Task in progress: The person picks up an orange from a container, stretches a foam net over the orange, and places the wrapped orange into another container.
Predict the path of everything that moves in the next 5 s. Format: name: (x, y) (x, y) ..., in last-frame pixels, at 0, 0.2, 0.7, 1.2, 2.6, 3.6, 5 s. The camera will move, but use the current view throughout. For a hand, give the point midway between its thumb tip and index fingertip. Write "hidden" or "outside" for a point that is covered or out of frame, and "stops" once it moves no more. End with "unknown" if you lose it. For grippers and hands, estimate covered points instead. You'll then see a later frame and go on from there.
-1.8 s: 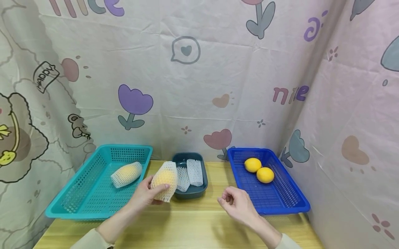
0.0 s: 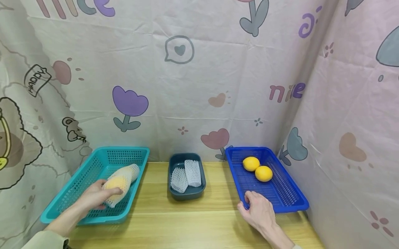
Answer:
orange wrapped in white foam net: (117, 187) (118, 189) (121, 196) (122, 195) (115, 197) stops
left hand: (108, 189) (108, 190) (113, 200) (114, 197) (117, 206) (117, 214) (117, 217)
right hand: (242, 207) (242, 207) (242, 207) (242, 208) (243, 209) (242, 208) (258, 171)

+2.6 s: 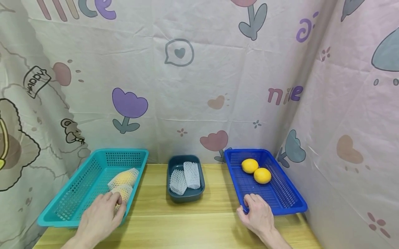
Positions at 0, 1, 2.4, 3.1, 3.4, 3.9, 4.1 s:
left hand: (116, 208) (116, 216) (116, 219) stops
right hand: (242, 210) (242, 210) (256, 173) (257, 177) (257, 179) (261, 182) (261, 183)

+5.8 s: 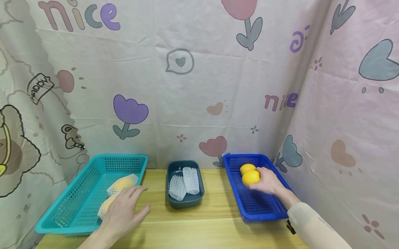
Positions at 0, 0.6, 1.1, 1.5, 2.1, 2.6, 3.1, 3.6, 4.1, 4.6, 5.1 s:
orange: (251, 178) (234, 179) (220, 192) (209, 199) (197, 210) (191, 218) (184, 221) stops
left hand: (143, 199) (164, 196) (176, 197) (187, 202) (193, 210) (189, 218) (181, 222) stops
right hand: (248, 181) (229, 184) (214, 198) (204, 207) (193, 218) (185, 226) (179, 226) (181, 224) (187, 211) (190, 190) (188, 180)

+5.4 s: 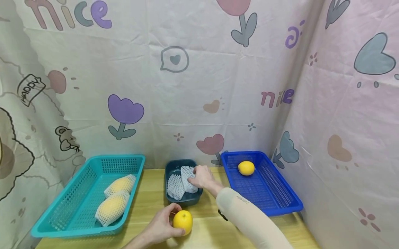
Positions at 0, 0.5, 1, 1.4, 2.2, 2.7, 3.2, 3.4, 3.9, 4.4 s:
white foam net sleeve: (188, 178) (188, 175) (187, 175) (187, 175) (188, 172) (186, 165) (187, 159) (188, 159) (179, 162) (178, 169)
left hand: (179, 224) (179, 225) (179, 225) (179, 225) (179, 223) (179, 223) (179, 223) (179, 224) (179, 222) (178, 216)
right hand: (186, 178) (181, 185) (181, 188) (183, 189) (184, 181) (186, 172) (189, 163) (190, 163) (185, 170) (185, 178)

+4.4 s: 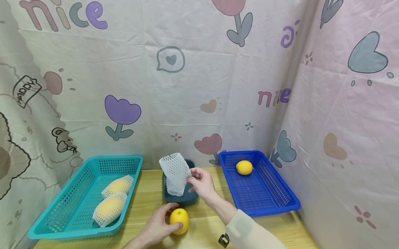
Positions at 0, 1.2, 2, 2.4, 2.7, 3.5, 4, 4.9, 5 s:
white foam net sleeve: (175, 169) (176, 188) (185, 189) (173, 192) (176, 190) (179, 197) (176, 200) (179, 209) (179, 210)
left hand: (176, 217) (171, 196) (172, 197) (174, 197) (173, 198) (166, 187) (170, 194) (165, 204) (165, 206)
right hand: (182, 178) (177, 191) (175, 191) (174, 193) (180, 185) (178, 191) (178, 192) (180, 205) (180, 206)

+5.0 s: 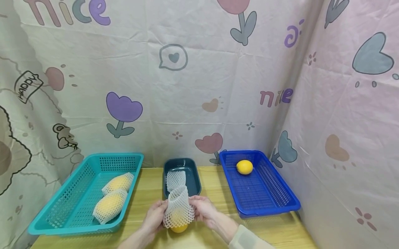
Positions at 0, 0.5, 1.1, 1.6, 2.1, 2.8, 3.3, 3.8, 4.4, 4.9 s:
orange: (179, 221) (179, 221) (179, 221) (179, 221) (179, 221) (179, 221) (179, 221) (179, 219) (178, 219) (178, 210)
white foam net sleeve: (179, 208) (179, 211) (178, 213) (179, 215) (179, 215) (178, 216) (179, 215) (179, 216) (178, 216) (178, 209)
left hand: (165, 204) (165, 208) (163, 212) (163, 215) (162, 216) (162, 218) (171, 218) (176, 221) (176, 220) (174, 211)
right hand: (180, 204) (181, 207) (182, 212) (184, 217) (185, 218) (186, 220) (179, 220) (178, 224) (177, 225) (174, 220)

